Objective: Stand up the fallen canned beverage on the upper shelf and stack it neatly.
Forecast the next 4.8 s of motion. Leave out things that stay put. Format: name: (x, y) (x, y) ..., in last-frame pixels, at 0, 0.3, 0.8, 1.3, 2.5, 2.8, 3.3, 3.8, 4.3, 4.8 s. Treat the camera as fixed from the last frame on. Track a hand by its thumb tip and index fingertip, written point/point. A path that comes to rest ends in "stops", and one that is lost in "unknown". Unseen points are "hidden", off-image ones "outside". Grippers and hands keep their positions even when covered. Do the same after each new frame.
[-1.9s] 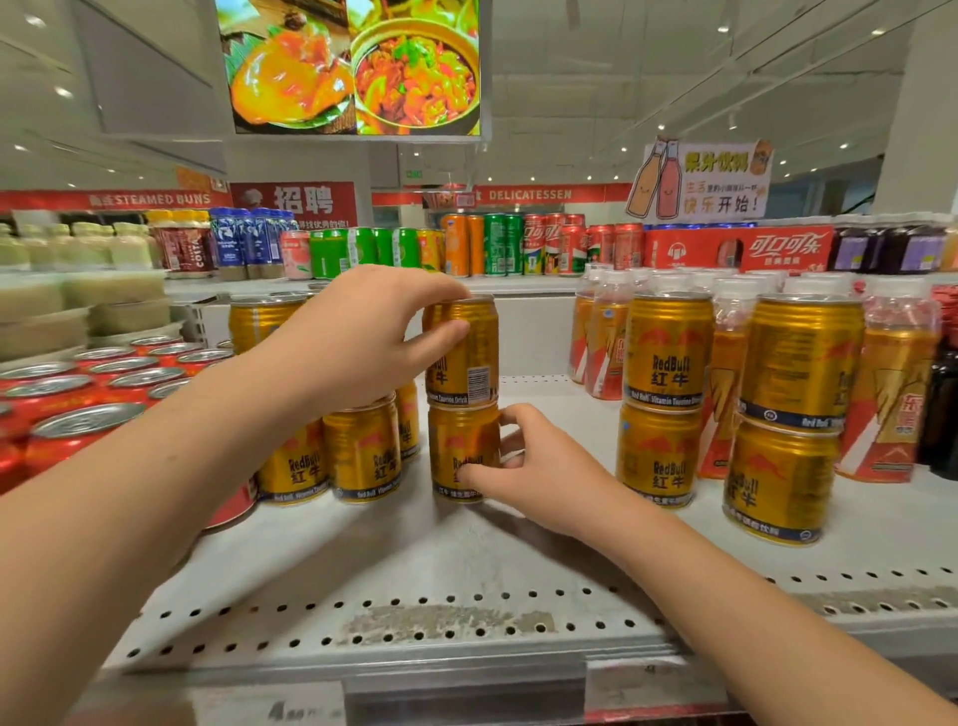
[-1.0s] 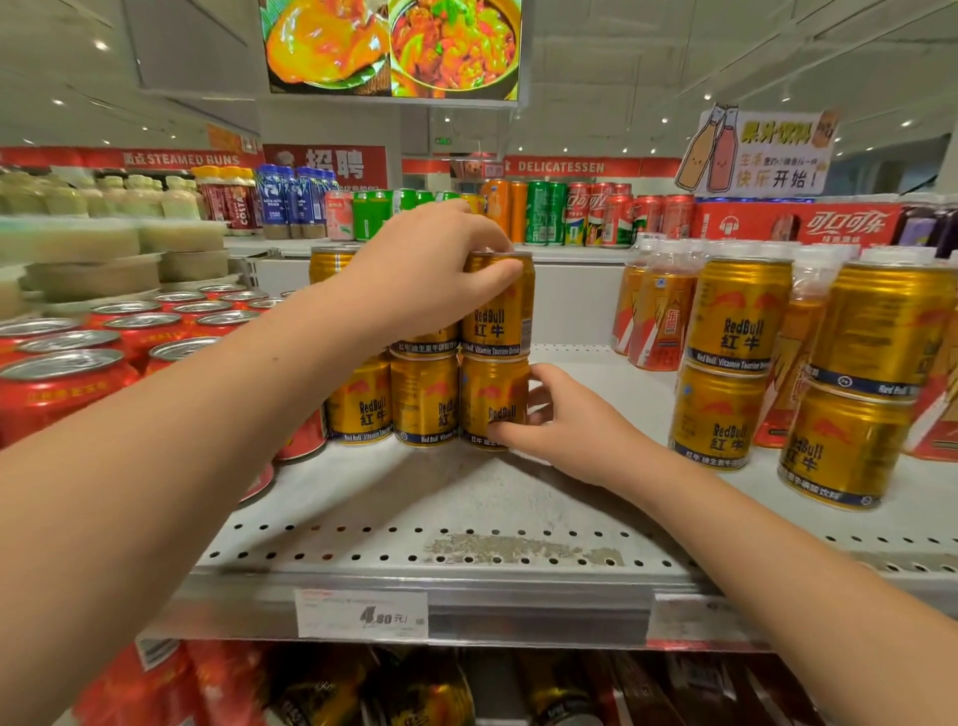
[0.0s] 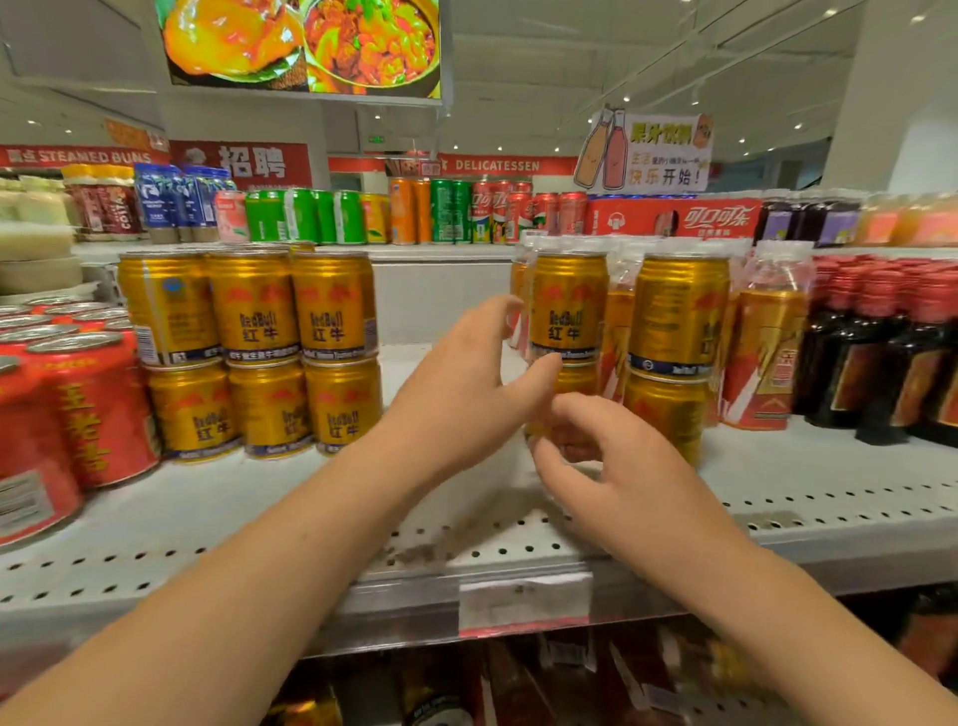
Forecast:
stack of two gold Red Bull cans: (566, 337) (579, 349) (513, 360) (478, 356) (446, 357) stops
stack of two gold Red Bull cans: (674, 359) (674, 359) (674, 359) (674, 359) (674, 359) (680, 366) (661, 364) (617, 362) (518, 348) (493, 350)
left hand: (563, 353)/(538, 308) (617, 368)/(575, 337) (554, 371)/(508, 333) (491, 261)/(491, 219) (612, 281)/(610, 234) (750, 268)/(687, 256) (713, 254)/(690, 245) (658, 266)/(637, 254) (553, 263)/(529, 244) (517, 271)/(500, 242)
right hand: (532, 438)/(519, 407) (646, 468)/(623, 441) (542, 454)/(552, 380) (456, 427)/(480, 381) (667, 434)/(645, 433) (713, 409)/(719, 377) (674, 431)/(649, 366) (608, 434)/(604, 366) (508, 410)/(512, 359) (485, 417)/(492, 354)

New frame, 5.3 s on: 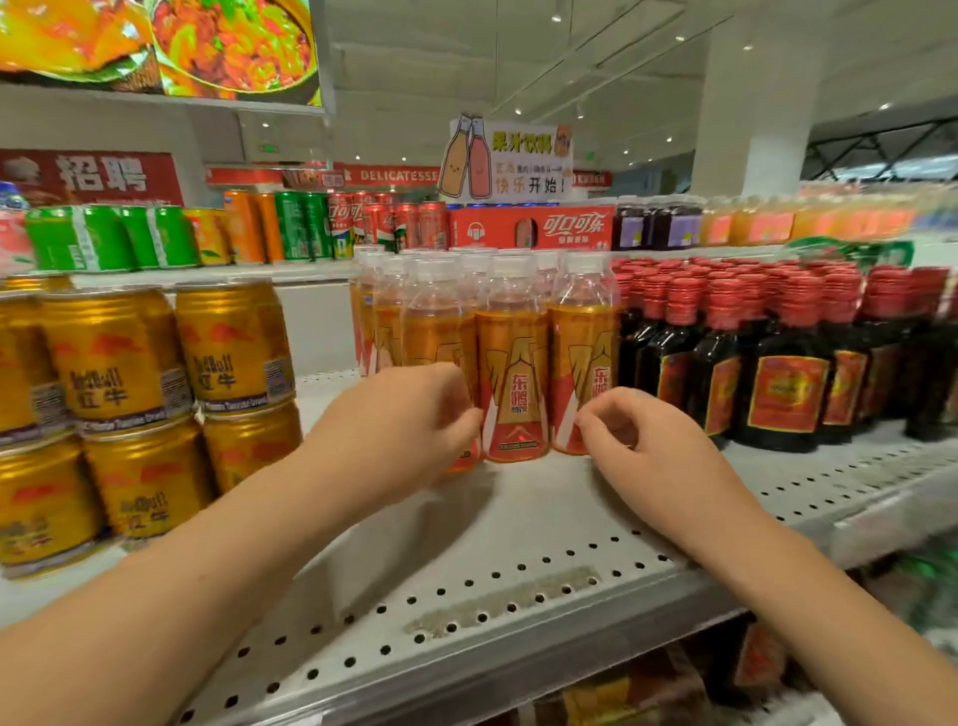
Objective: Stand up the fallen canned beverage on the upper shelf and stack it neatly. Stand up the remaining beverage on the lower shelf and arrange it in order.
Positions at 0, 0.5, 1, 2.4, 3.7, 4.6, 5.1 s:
orange energy drink bottle: (617, 717) (617, 717) (617, 717) (617, 717) (583, 682) (639, 636) (671, 640)
orange energy drink bottle: hidden hidden hidden (588, 659) (588, 659) (588, 659) (613, 633)
left hand: (483, 401)/(467, 413) (469, 406)/(444, 437) (471, 390)/(422, 380) (369, 620)/(370, 609) (561, 709)/(545, 644) (634, 627)/(603, 640) (612, 635)/(600, 590)
right hand: (582, 417)/(572, 433) (600, 405)/(601, 421) (589, 392)/(619, 327) (630, 548)/(603, 538) outside/(605, 636) (638, 689)/(648, 622) (665, 684)/(672, 630)

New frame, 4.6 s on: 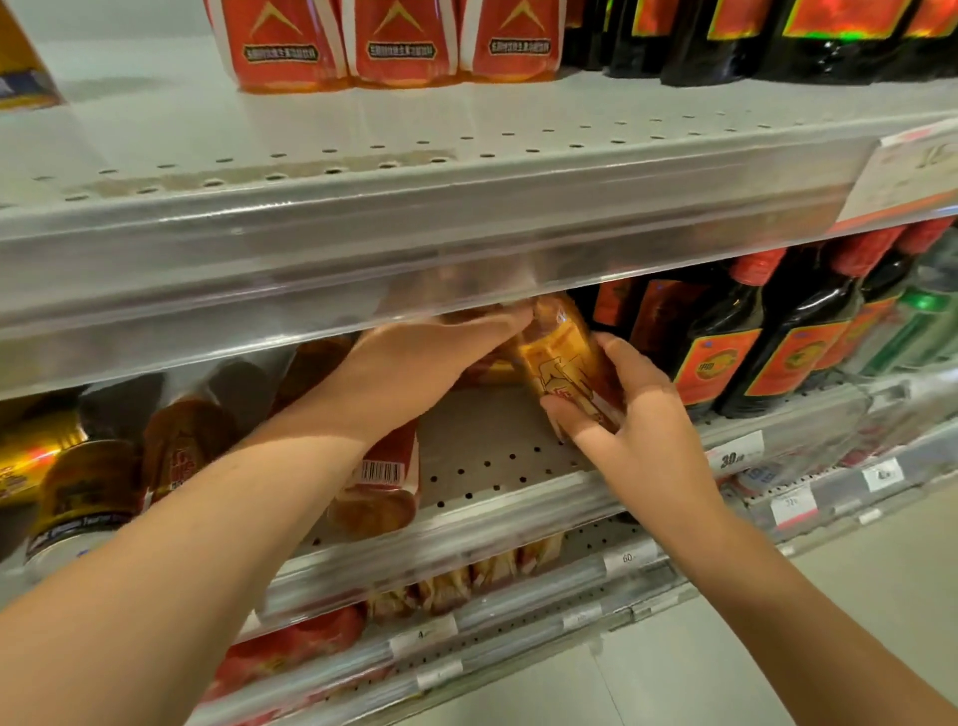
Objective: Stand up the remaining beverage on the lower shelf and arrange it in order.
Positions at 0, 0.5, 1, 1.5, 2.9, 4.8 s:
orange energy drink bottle: (566, 359) (599, 362) stops
orange energy drink bottle: (491, 368) (532, 349) (513, 355) (508, 381) (559, 332) (540, 338)
left hand: (545, 322)/(505, 337) (529, 349)/(528, 309) (490, 387)/(479, 322) (530, 387)/(494, 368) (582, 339)/(558, 297) (546, 353)/(545, 332)
right hand: (547, 399)/(576, 341) (579, 394)/(602, 350) (612, 438)/(631, 415) (573, 463)/(572, 436) (602, 440)/(601, 421) (570, 416)/(604, 377)

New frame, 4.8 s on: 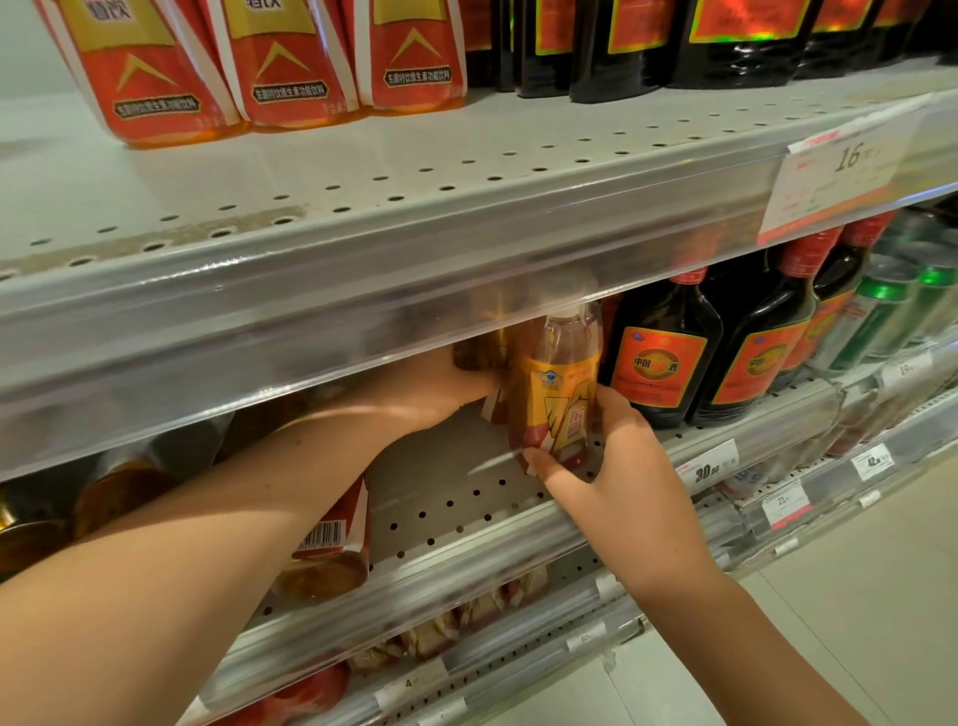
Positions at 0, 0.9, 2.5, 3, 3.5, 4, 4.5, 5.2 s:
orange energy drink bottle: (489, 367) (510, 361) stops
orange energy drink bottle: hidden (454, 352) (420, 350) (457, 355) (463, 381) stops
orange energy drink bottle: (329, 539) (329, 539) (329, 539) (329, 539) (329, 539) (305, 490) (324, 490) (425, 426)
left hand: (501, 380)/(500, 357) (431, 338)/(425, 327) (434, 281)/(403, 249) (487, 335)/(468, 294) (339, 447)/(301, 438) (358, 504)/(283, 470) (363, 497)/(308, 480) (443, 488)/(390, 432)
right hand: (529, 446)/(562, 400) (516, 435)/(531, 429) (404, 425)/(427, 353) (453, 481)/(437, 462) (424, 522)/(427, 521) (377, 467)/(379, 494) (365, 453)/(371, 476) (437, 476)/(453, 403)

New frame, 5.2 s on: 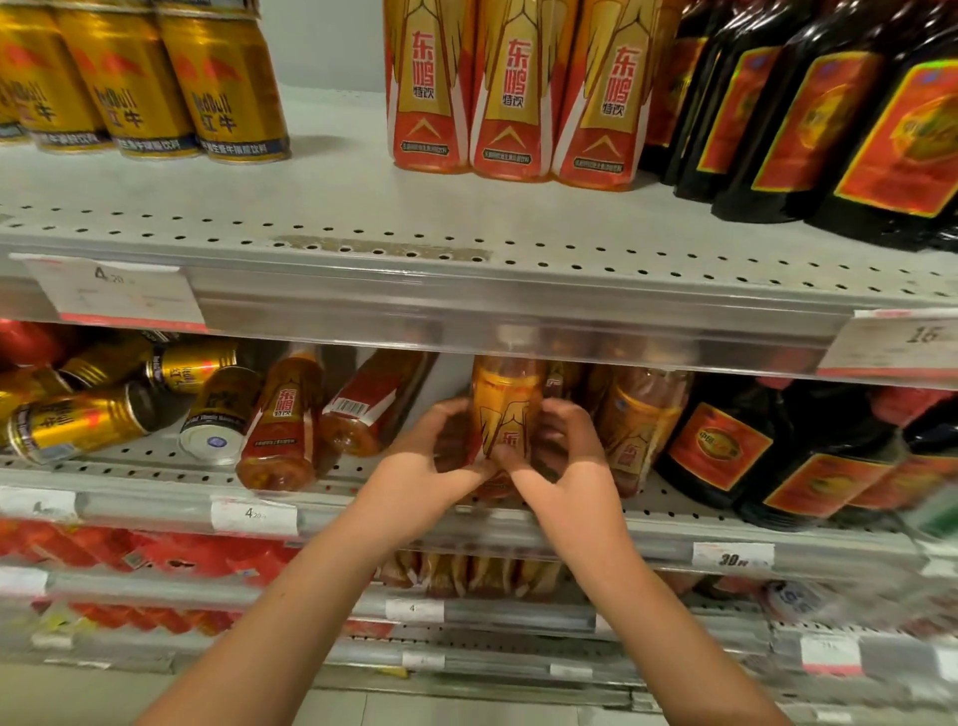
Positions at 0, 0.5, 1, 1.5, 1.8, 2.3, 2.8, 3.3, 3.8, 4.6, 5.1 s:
orange energy drink bottle: (506, 412) (565, 419) stops
orange energy drink bottle: (374, 401) (374, 401) (376, 394) (429, 392) (434, 386) (473, 373) (495, 383) (495, 383) (495, 383) hidden hidden
orange energy drink bottle: (284, 422) (284, 422) (284, 422) (284, 422) (284, 422) (284, 422) (284, 422) (236, 419) (251, 407) (430, 404) (478, 405)
gold Red Bull can: (222, 416) (222, 416) (222, 416) (222, 416) (222, 416) (222, 416) (222, 416) (222, 416) (217, 424) (253, 407) (253, 407)
left hand: (501, 462)/(479, 406) (484, 438)/(494, 395) (423, 389)/(378, 387) (437, 385)/(437, 356) (439, 377)/(450, 350) (478, 388)/(462, 343) (375, 376)/(375, 344) (234, 386)/(222, 375) (250, 379)/(248, 360) (422, 421)/(415, 376) (466, 424)/(459, 381)
right hand: (499, 452)/(533, 404) (527, 481)/(537, 503) (427, 457)/(429, 431) (428, 414)/(454, 399) (426, 426)/(463, 387) (451, 482)/(447, 463) (408, 459)/(410, 431) (250, 392)/(342, 417) (279, 407)/(325, 405) (425, 446)/(479, 405) (437, 485)/(436, 499)

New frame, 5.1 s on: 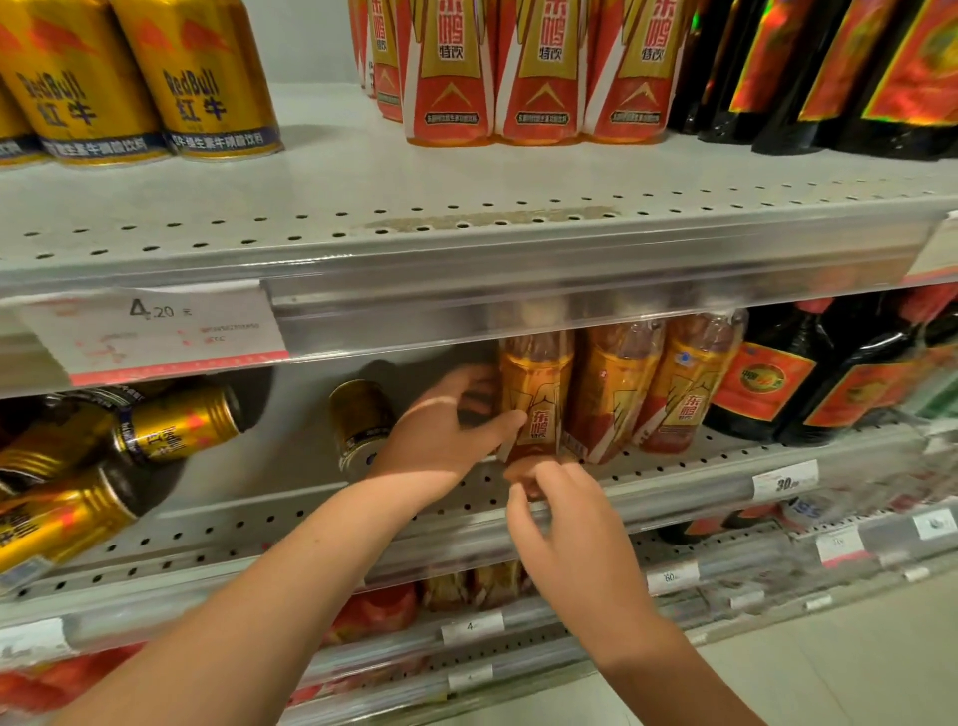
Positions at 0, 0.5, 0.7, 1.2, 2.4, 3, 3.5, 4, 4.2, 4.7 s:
gold Red Bull can: (362, 424) (354, 428) (329, 442) (286, 430) (287, 449) (326, 447) (353, 431) (357, 409) stops
gold Red Bull can: (63, 524) (63, 524) (63, 524) (63, 524) (234, 369) (293, 389) (339, 379) (347, 350) stops
gold Red Bull can: (180, 422) (180, 422) (180, 422) (180, 422) (180, 422) (180, 422) (180, 422) (180, 422) (180, 422) (149, 440)
left hand: (525, 414)/(503, 372) (386, 423)/(336, 386) (361, 432)/(333, 427) (324, 460)/(284, 402) (236, 378)/(221, 349) (303, 391)/(262, 350) (335, 399)/(306, 354) outside outside outside
right hand: (514, 485)/(517, 500) (401, 463)/(415, 425) (370, 427)/(379, 460) (289, 447)/(319, 392) (254, 475)/(306, 419) (308, 450)/(335, 410) (331, 433)/(359, 401) (258, 516)/(295, 525) (151, 483)/(167, 410) (114, 459)/(149, 402)

